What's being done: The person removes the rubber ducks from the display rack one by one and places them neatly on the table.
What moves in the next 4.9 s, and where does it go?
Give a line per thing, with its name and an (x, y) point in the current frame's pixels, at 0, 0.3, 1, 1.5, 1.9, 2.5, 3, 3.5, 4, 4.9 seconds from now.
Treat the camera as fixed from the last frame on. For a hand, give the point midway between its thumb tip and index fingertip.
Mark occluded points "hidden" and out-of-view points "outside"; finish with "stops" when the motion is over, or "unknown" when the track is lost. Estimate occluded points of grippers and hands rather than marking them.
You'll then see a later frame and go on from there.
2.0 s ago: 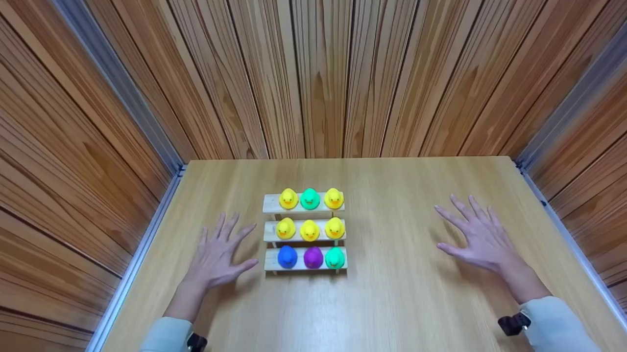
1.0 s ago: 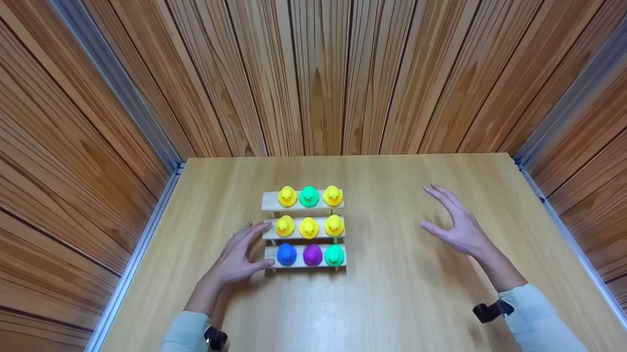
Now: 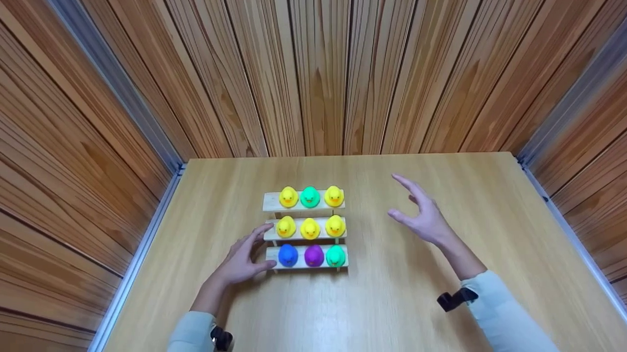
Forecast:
yellow rubber duck: (334, 197) (334, 197) (334, 197) (334, 197) (334, 197) (334, 197) (335, 196) (347, 195) (365, 194) (383, 191)
right hand: (396, 194) (376, 193) (347, 195) (339, 195) (335, 196) (334, 196) (337, 195) (350, 195) (368, 195) (388, 193)

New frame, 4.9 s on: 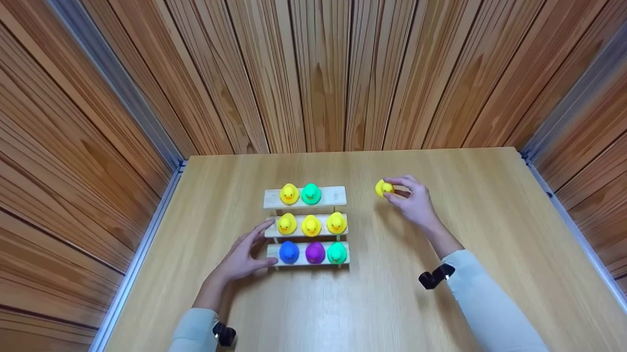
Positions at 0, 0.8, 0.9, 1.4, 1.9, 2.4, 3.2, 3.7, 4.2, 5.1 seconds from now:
yellow rubber duck: (384, 188) (385, 198) (386, 200) (385, 206) stops
right hand: (389, 189) (390, 198) (391, 199) (390, 206) (390, 207) (390, 207) (387, 194) (370, 189) (347, 188) (314, 194)

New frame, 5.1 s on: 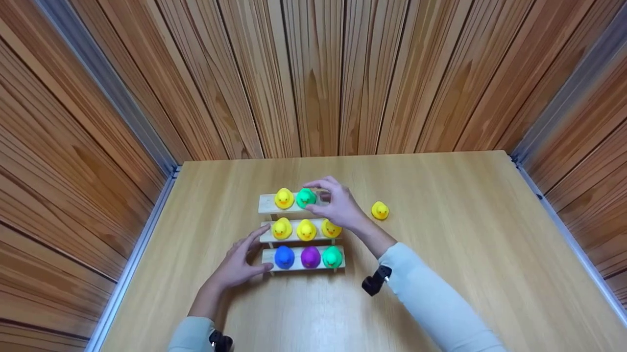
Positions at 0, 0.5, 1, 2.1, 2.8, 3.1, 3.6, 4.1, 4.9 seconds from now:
green rubber duck: (306, 198) (305, 199) (306, 199) (318, 197) (344, 189) (354, 187) (369, 192) (385, 197) (398, 205)
right hand: (309, 198) (305, 199) (305, 200) (318, 196) (348, 189) (357, 188) (373, 192) (389, 196) (402, 205)

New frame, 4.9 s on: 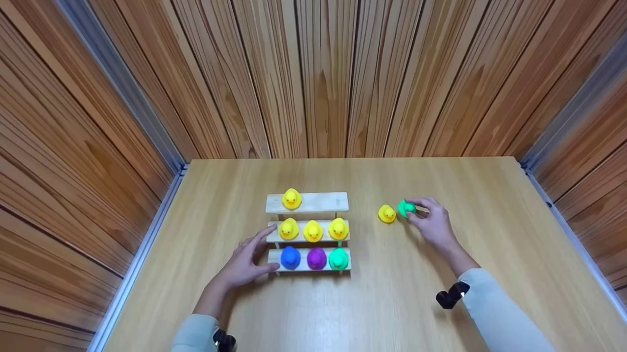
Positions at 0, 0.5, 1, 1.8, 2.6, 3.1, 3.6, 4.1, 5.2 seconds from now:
right hand: (409, 208) (411, 213) (409, 214) (410, 212) (405, 200) (390, 197) (371, 195) (347, 192) (300, 195)

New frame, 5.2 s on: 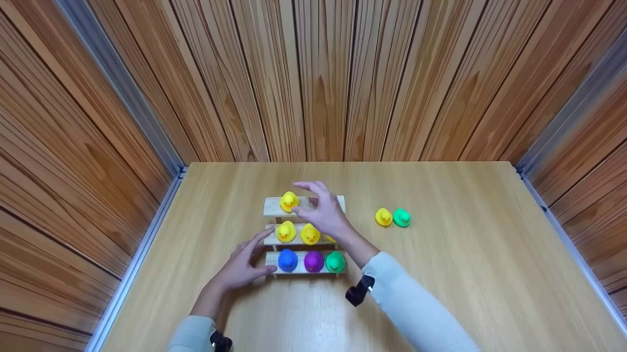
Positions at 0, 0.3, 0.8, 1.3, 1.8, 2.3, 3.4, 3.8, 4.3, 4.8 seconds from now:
yellow rubber duck: (289, 201) (289, 201) (290, 202) (289, 203) (289, 203) (290, 201) (328, 189) (347, 188) (368, 187) (387, 188)
right hand: (298, 198) (293, 200) (289, 202) (289, 203) (289, 203) (290, 200) (330, 189) (350, 188) (371, 187) (391, 188)

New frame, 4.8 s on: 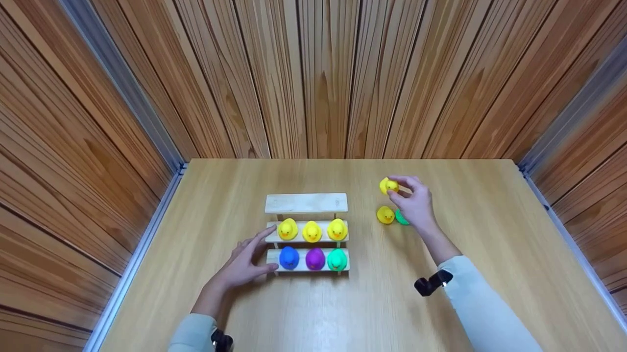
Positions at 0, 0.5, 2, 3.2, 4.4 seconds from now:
yellow rubber duck: (389, 186) (407, 192) (423, 214) stops
right hand: (393, 186) (412, 191) (429, 214) (427, 215) (420, 218)

